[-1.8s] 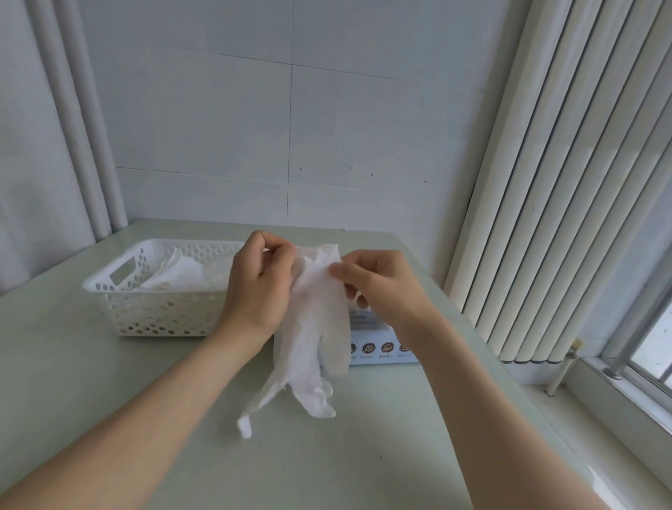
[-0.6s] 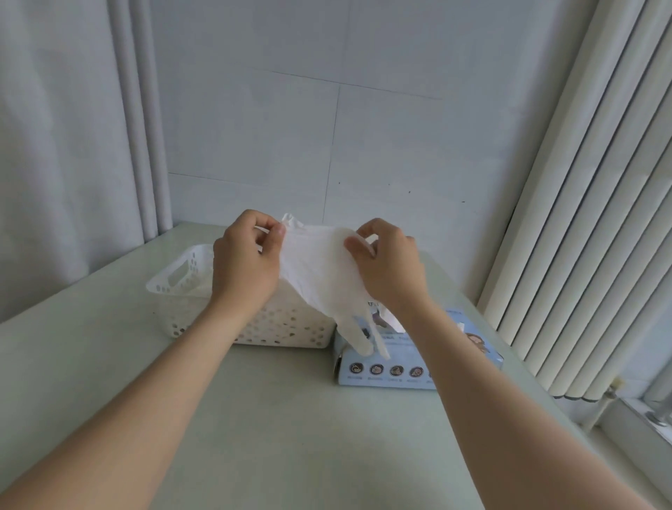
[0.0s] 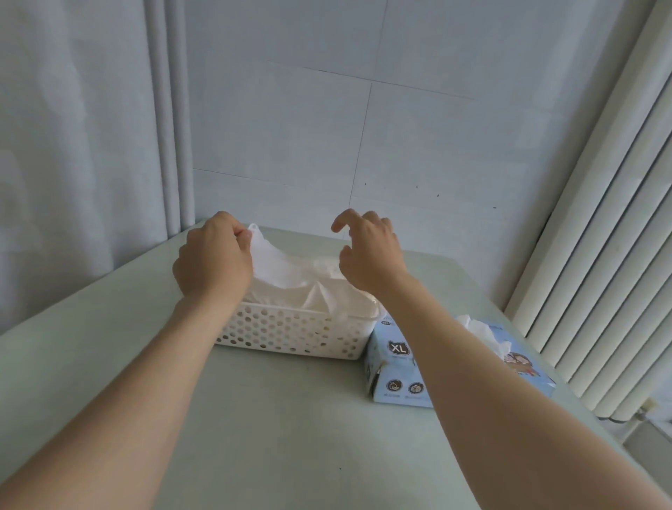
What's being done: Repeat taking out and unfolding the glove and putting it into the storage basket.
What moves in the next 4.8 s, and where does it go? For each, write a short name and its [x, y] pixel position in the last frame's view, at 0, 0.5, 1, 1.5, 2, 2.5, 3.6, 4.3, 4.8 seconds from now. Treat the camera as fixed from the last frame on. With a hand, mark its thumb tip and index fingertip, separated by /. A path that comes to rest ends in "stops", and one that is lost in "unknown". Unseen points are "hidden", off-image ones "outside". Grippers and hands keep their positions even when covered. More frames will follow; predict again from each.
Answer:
white disposable glove: [297, 277] [305, 292] [320, 295] stops
white disposable glove: [483, 333] [483, 333] [483, 333] [483, 333] [465, 340] [473, 330] [457, 330] [446, 330] [427, 344]
left hand: [240, 230]/[236, 235] [266, 268]/[290, 276] [306, 286]/[299, 298] [329, 275]/[340, 274] [413, 346]/[418, 348] [414, 357]/[433, 352] [420, 308]/[419, 299] [452, 324]/[450, 327] [403, 296]/[405, 309]
right hand: [352, 251]/[337, 225] [325, 294]/[310, 276] [344, 287]/[327, 293] [360, 297]/[348, 302] [463, 338]/[446, 327] [476, 299]/[458, 292] [451, 304]/[436, 308] [453, 290]/[451, 289] [455, 292]/[453, 327]

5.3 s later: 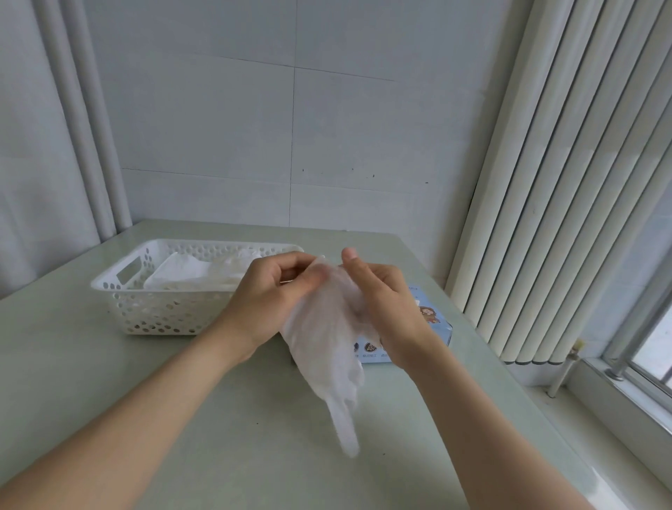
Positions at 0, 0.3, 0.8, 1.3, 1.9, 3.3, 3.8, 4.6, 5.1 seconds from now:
white disposable glove: [324, 331] [307, 317] [271, 281] [237, 249] [214, 269] stops
white disposable glove: hidden hidden hidden [398, 291] hidden [367, 296] [368, 291] [372, 282] [345, 281]
left hand: [322, 267]/[330, 276] [286, 242]/[284, 246] [227, 215]/[232, 218] [198, 210]/[195, 215] [187, 249]/[205, 232] [358, 306]/[356, 306] [361, 314]/[357, 313] [358, 299]/[344, 280] [323, 270]/[320, 276]
right hand: [337, 245]/[338, 297] [330, 288]/[332, 306] [323, 251]/[333, 276] [285, 215]/[290, 226] [246, 261]/[239, 243] [375, 293]/[373, 279] [375, 268]/[367, 267] [393, 232]/[382, 249] [358, 288]/[359, 256]

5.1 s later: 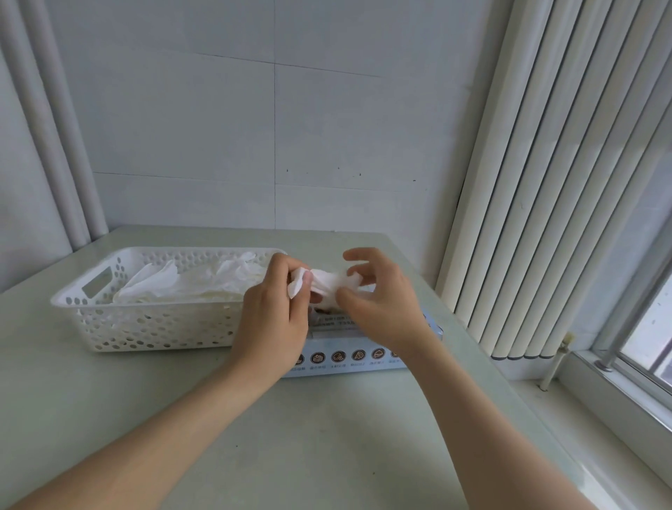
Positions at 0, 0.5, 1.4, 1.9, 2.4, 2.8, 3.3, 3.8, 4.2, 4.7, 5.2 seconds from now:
white disposable glove: [329, 286] [321, 282] [336, 322] [331, 320] [323, 324] [307, 312] [265, 283] [183, 249] [184, 280] stops
left hand: [305, 276]/[302, 282] [288, 262]/[287, 266] [289, 254]/[303, 270] [300, 256]/[308, 266] [293, 247]/[296, 260] [247, 231]/[256, 249] [217, 207]/[219, 225] [152, 222]/[177, 222] [142, 259]/[150, 242] [173, 279]/[197, 277] [193, 257]/[218, 268]
right hand: [344, 293]/[344, 259] [348, 261]/[341, 278] [327, 267]/[320, 293] [320, 248]/[322, 288] [321, 275]/[329, 291] [325, 281]/[345, 298] [326, 253]/[330, 245] [275, 213]/[277, 187] [237, 252]/[233, 229] [239, 283]/[218, 269] [245, 277]/[250, 298]

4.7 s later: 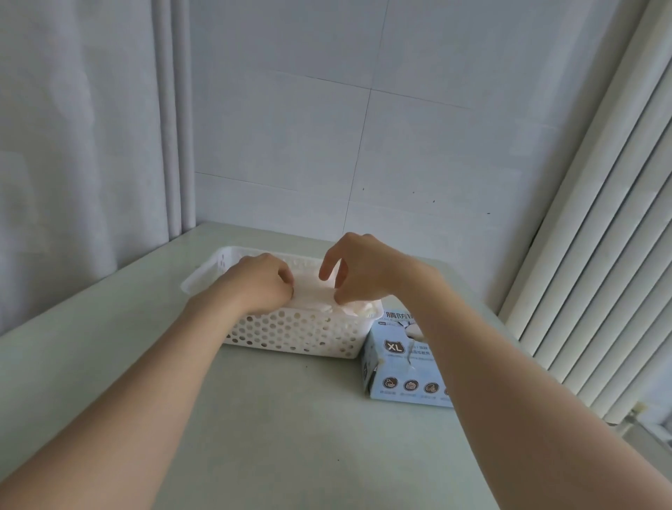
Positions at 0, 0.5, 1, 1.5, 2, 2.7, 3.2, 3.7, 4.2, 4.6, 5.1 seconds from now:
white disposable glove: [486, 342] [486, 342] [439, 328] [443, 337] [467, 317] [486, 338] [461, 328] [478, 331] [515, 397] [496, 375] [514, 392]
left hand: [277, 283]/[296, 285] [303, 267]/[321, 280] [410, 337]/[418, 332] [406, 349]/[414, 349] [404, 345]/[422, 329] [423, 342]/[416, 326] [413, 304]/[402, 308] [412, 295]/[386, 328] [440, 313]/[441, 303] [407, 292]/[385, 304] [434, 311]/[439, 310]
right hand: [338, 298]/[319, 281] [347, 293]/[348, 314] [438, 337]/[422, 322] [445, 318]/[438, 318] [485, 284]/[476, 297] [482, 273]/[484, 301] [436, 314]/[447, 270] [452, 302]/[450, 296] [428, 339]/[432, 295] [441, 312]/[447, 327] [432, 307]/[434, 302]

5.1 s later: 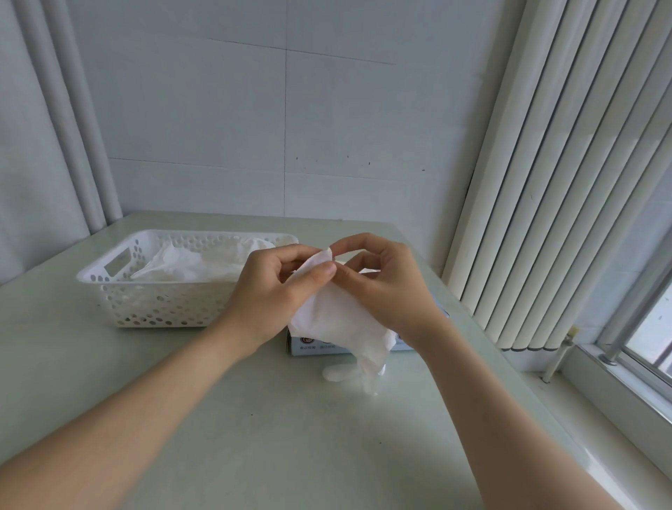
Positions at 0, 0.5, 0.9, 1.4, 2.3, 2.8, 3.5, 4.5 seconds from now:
white disposable glove: [338, 315] [313, 276] [237, 248] [167, 236] [204, 252] stops
white disposable glove: hidden hidden hidden [376, 283] [376, 283] [341, 276] [359, 261] [322, 286]
left hand: [330, 262]/[336, 261] [276, 216]/[273, 223] [232, 193]/[229, 201] [153, 207]/[151, 203] [240, 242]/[245, 251] [325, 297]/[320, 300] [331, 304]/[333, 297] [295, 249]/[300, 248]
right hand: [328, 260]/[332, 254] [350, 256]/[348, 267] [331, 225]/[327, 219] [264, 211]/[256, 196] [286, 239]/[274, 235] [359, 276]/[351, 270] [383, 223]/[374, 219] [336, 269]/[329, 243]

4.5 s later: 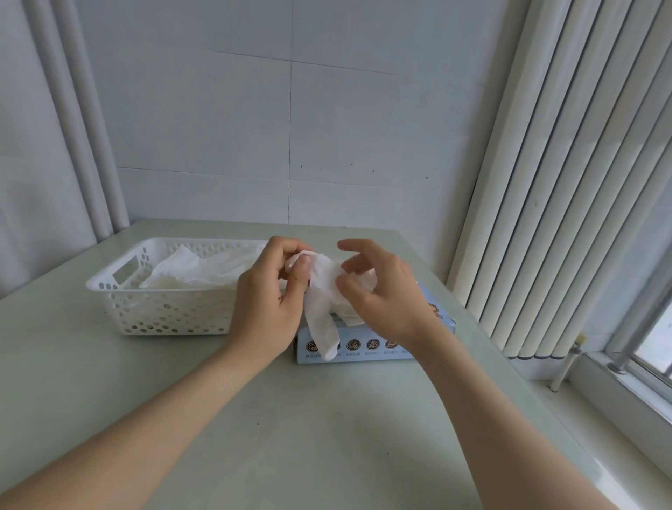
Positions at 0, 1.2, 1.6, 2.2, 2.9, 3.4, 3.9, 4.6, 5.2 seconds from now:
white disposable glove: [329, 294] [313, 303] [334, 328] [293, 266] [212, 263] stops
white disposable glove: hidden hidden hidden hidden [378, 281] [378, 281] [353, 282] [366, 282] [362, 297]
left hand: [302, 257]/[306, 256] [279, 251]/[284, 262] [314, 257]/[319, 268] [241, 220]/[237, 216] [168, 250]/[176, 236] [202, 255]/[191, 284] [310, 292]/[314, 282] [359, 328]/[356, 299] [338, 290]/[332, 284]
right hand: [342, 277]/[335, 251] [341, 264]/[343, 274] [331, 268]/[330, 272] [321, 260]/[317, 265] [269, 250]/[261, 231] [256, 257]/[244, 261] [389, 258]/[380, 246] [403, 263]/[394, 252] [369, 277]/[352, 256]

